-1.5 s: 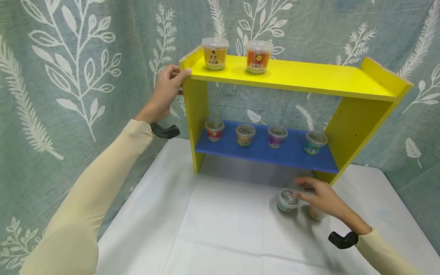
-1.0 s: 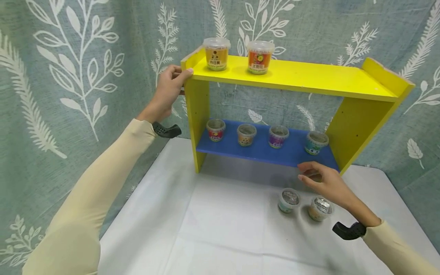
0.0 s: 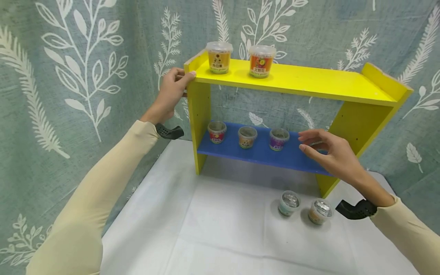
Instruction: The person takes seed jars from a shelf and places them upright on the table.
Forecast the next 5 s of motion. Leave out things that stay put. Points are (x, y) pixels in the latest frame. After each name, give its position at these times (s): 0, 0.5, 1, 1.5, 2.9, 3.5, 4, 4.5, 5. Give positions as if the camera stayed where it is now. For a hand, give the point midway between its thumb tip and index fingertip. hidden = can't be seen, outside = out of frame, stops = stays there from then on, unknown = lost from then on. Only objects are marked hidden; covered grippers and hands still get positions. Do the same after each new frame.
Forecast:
red-labeled seed jar with clear lid: (261, 62) (261, 62) (261, 62) (261, 62) (260, 62) (261, 62) (263, 62) (266, 63) (269, 69)
right hand: (291, 142) (287, 130) (280, 110) (272, 84) (250, 53) (253, 54) (257, 51) (259, 54) (262, 58)

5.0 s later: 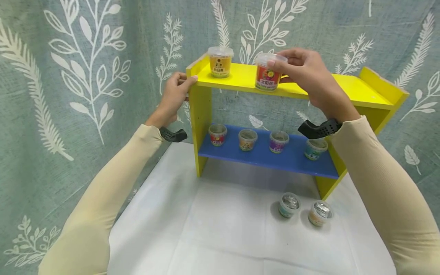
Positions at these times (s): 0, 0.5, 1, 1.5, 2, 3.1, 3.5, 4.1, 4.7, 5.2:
red-labeled seed jar with clear lid: (269, 73) (270, 80) (269, 92) (270, 104) (271, 117) (269, 141) (269, 148) (267, 156) (265, 164) (265, 171)
right hand: (263, 62) (265, 70) (265, 83) (265, 97) (264, 110) (263, 134) (263, 142) (262, 153) (260, 160) (259, 167)

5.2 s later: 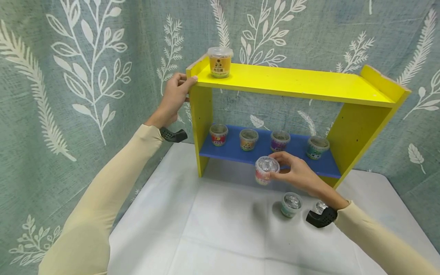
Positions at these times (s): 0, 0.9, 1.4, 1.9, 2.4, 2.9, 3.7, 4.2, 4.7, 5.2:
red-labeled seed jar with clear lid: (265, 170) (263, 184) (262, 190) (261, 194) (262, 197) (263, 199) stops
right hand: (260, 166) (257, 182) (256, 187) (255, 191) (255, 193) (255, 195) (257, 196) (258, 182) (254, 166) (248, 140)

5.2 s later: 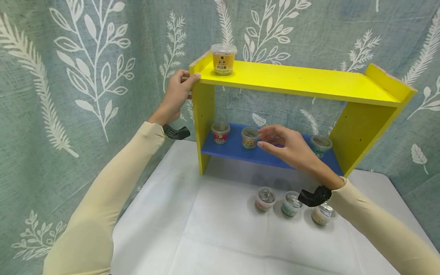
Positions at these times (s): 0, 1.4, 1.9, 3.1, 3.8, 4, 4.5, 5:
yellow-labeled seed jar with clear lid: (223, 60) (223, 60) (223, 60) (224, 60) (229, 60) (230, 61) (230, 66) (232, 75)
right hand: (251, 139) (228, 65) (224, 52) (217, 50) (222, 51) (224, 51) (222, 57) (226, 66)

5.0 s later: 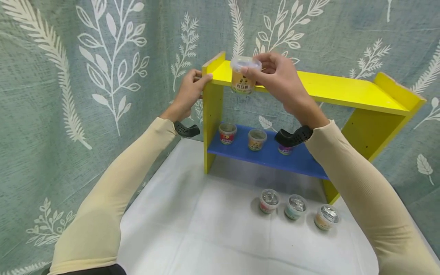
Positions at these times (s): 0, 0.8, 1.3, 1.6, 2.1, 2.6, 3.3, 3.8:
yellow-labeled seed jar with clear lid: (244, 76) (241, 98) (242, 111) (243, 118) (244, 128) (245, 137) (246, 147) (246, 156)
right hand: (239, 67) (236, 90) (236, 103) (237, 110) (238, 121) (240, 131) (241, 142) (240, 151)

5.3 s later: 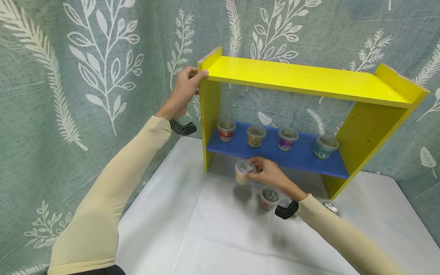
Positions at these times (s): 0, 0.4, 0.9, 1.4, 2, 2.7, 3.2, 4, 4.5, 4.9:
yellow-labeled seed jar with clear lid: (244, 172) (243, 179) (243, 184) (242, 188) (242, 191) stops
right hand: (238, 168) (237, 175) (236, 180) (235, 184) (236, 187) (249, 174) (281, 158) (311, 145) (316, 142) (320, 140)

